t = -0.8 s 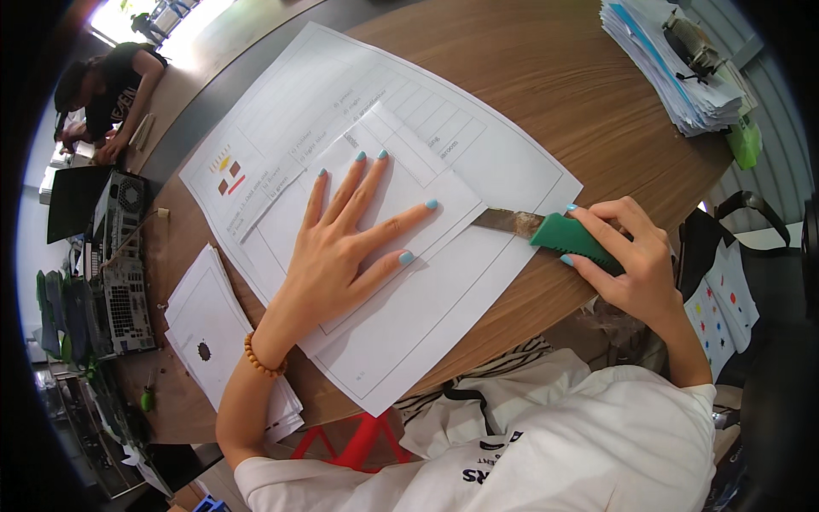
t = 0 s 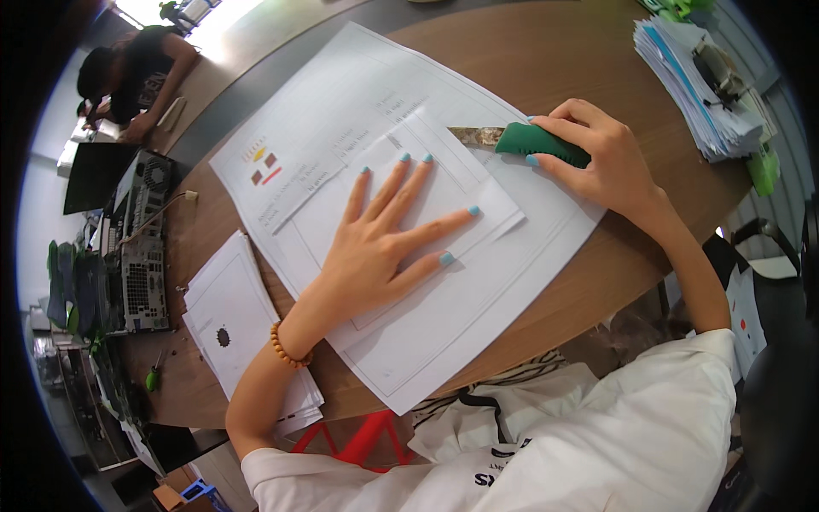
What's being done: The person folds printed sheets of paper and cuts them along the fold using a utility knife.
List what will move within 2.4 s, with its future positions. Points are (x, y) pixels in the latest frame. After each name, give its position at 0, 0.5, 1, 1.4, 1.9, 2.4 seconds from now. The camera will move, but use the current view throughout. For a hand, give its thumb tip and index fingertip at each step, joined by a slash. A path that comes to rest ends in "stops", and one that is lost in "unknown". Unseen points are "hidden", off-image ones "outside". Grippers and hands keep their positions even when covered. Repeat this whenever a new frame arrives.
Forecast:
green-handled utility knife: (522, 141) (491, 88) (633, 217) (606, 268) (589, 258) (581, 245)
left hand: (432, 257)/(463, 219) (461, 276)/(479, 218) (456, 274)/(463, 192) (444, 284)/(439, 183) (414, 273)/(432, 185) (436, 280)/(456, 227)
right hand: (546, 161)/(543, 127) (526, 105)/(522, 76) (661, 244)/(659, 198) (636, 297)/(639, 250) (616, 286)/(624, 244) (605, 269)/(613, 232)

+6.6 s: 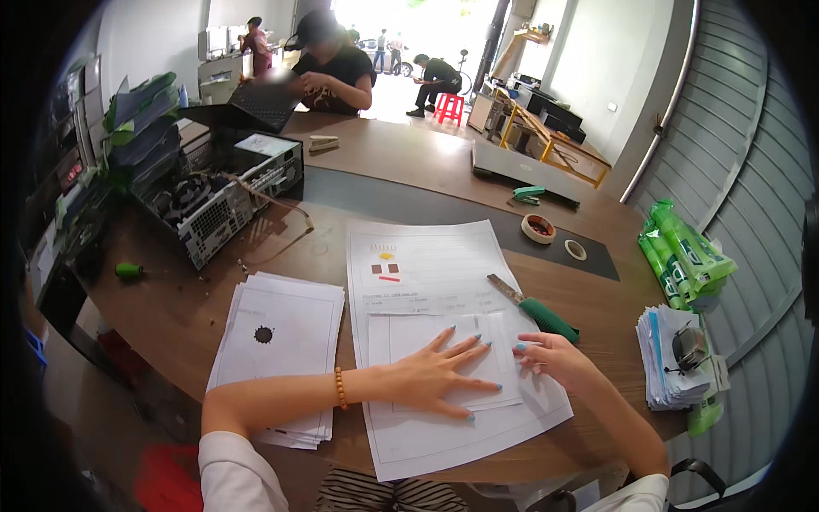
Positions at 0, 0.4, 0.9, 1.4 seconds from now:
folded white sheet printed with colored splats: (442, 362) (454, 347) (329, 224) (280, 351)
left hand: (467, 414)/(500, 387) (481, 381)/(504, 354) unknown
right hand: (526, 342)/(522, 335) (520, 338)/(514, 330) (396, 304)/(376, 269) (286, 434)/(276, 399)

